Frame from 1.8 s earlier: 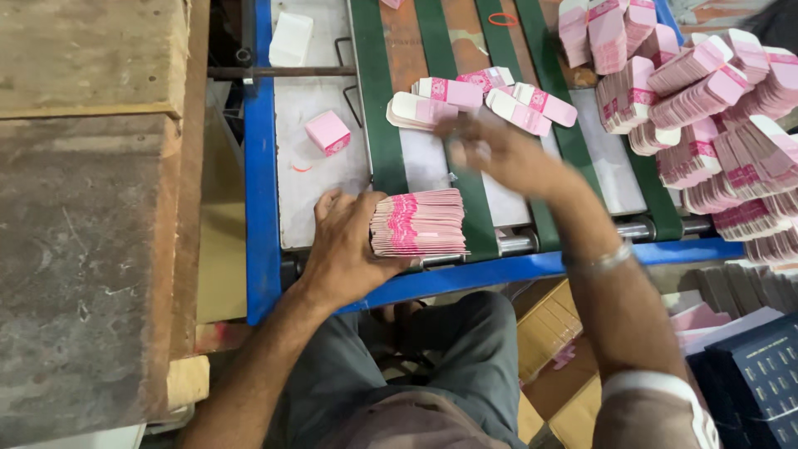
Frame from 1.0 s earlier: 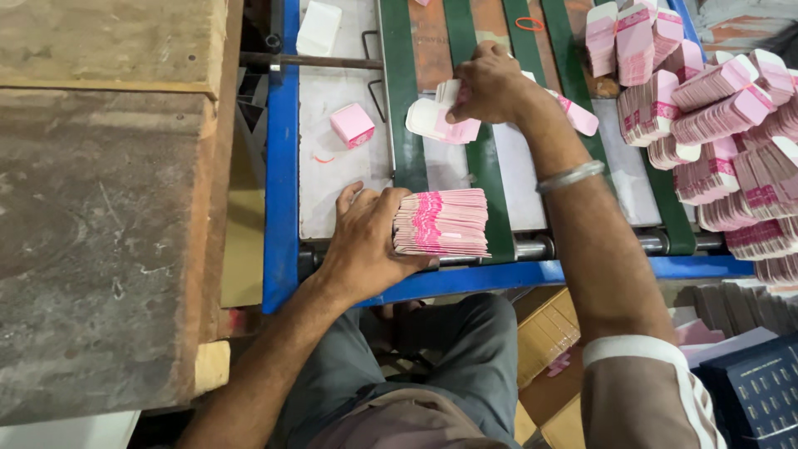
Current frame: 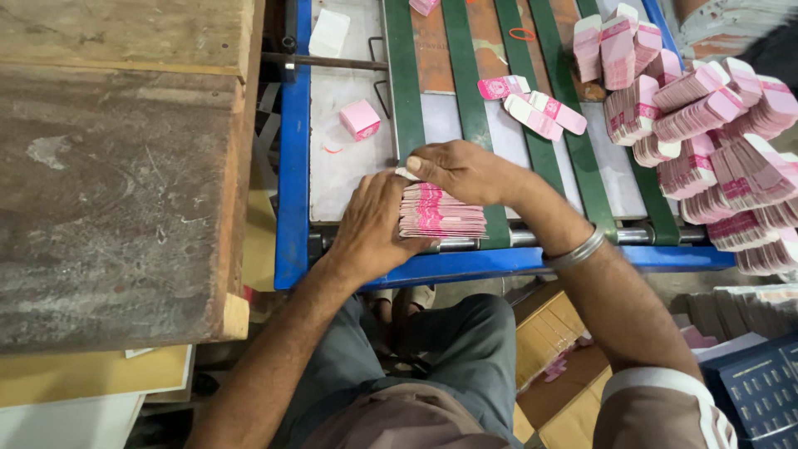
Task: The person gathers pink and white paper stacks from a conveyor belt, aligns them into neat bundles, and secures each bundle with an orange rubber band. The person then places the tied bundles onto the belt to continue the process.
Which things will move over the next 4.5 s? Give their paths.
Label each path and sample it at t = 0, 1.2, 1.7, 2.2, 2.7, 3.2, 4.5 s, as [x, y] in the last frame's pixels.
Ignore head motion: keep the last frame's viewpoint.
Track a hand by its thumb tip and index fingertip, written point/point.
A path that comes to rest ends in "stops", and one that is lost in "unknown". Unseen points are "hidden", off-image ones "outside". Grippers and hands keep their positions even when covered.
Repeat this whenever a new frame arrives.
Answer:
stack of pink and white flat cartons: [440, 210] [439, 201] [441, 198] [448, 204] [454, 190] stops
left hand: [430, 240]/[409, 180] [429, 247]/[395, 152] [433, 247]/[411, 171] [436, 229]/[422, 176] [428, 201]/[424, 161] [432, 198]/[426, 158] [450, 202]/[430, 156]
right hand: [414, 165]/[414, 172] [448, 235]/[467, 151] [445, 231]/[454, 168] [449, 239]/[466, 165] [461, 252]/[474, 237] [459, 244]/[460, 227] [443, 247]/[465, 226]

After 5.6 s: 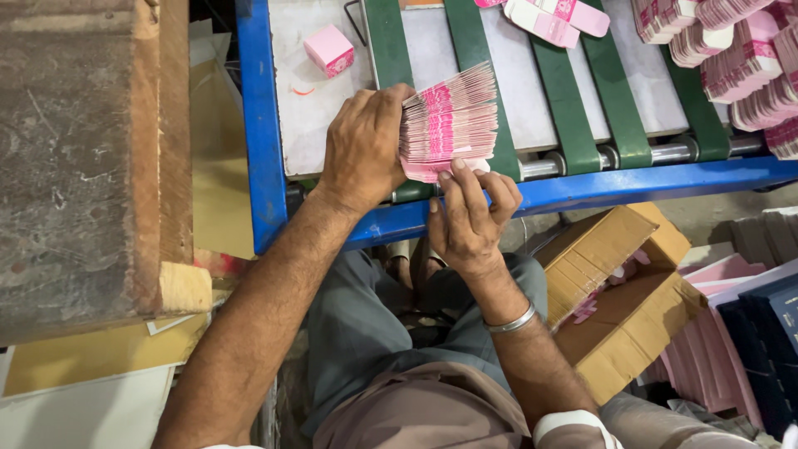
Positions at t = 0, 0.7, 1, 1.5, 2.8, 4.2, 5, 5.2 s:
right hand: [438, 195]/[443, 173] [436, 195]/[443, 171] [431, 196]/[456, 162] [430, 192]/[446, 158] [435, 192]/[445, 164] [431, 191]/[446, 155] [430, 190]/[449, 157] [429, 189]/[453, 151]

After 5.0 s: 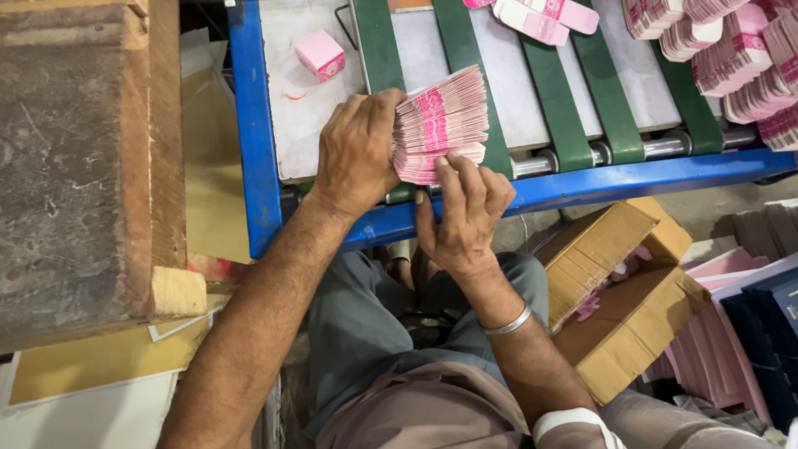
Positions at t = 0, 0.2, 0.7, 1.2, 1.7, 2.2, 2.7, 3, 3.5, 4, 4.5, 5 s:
right hand: [424, 190]/[442, 157] [423, 190]/[445, 151] [425, 188]/[440, 149] [427, 187]/[441, 152] [428, 186]/[443, 152] [428, 186]/[443, 142] [430, 186]/[442, 146] [432, 186]/[442, 148] [432, 186]/[443, 146] [431, 187]/[441, 146] [426, 187]/[443, 138] [428, 185]/[441, 139]

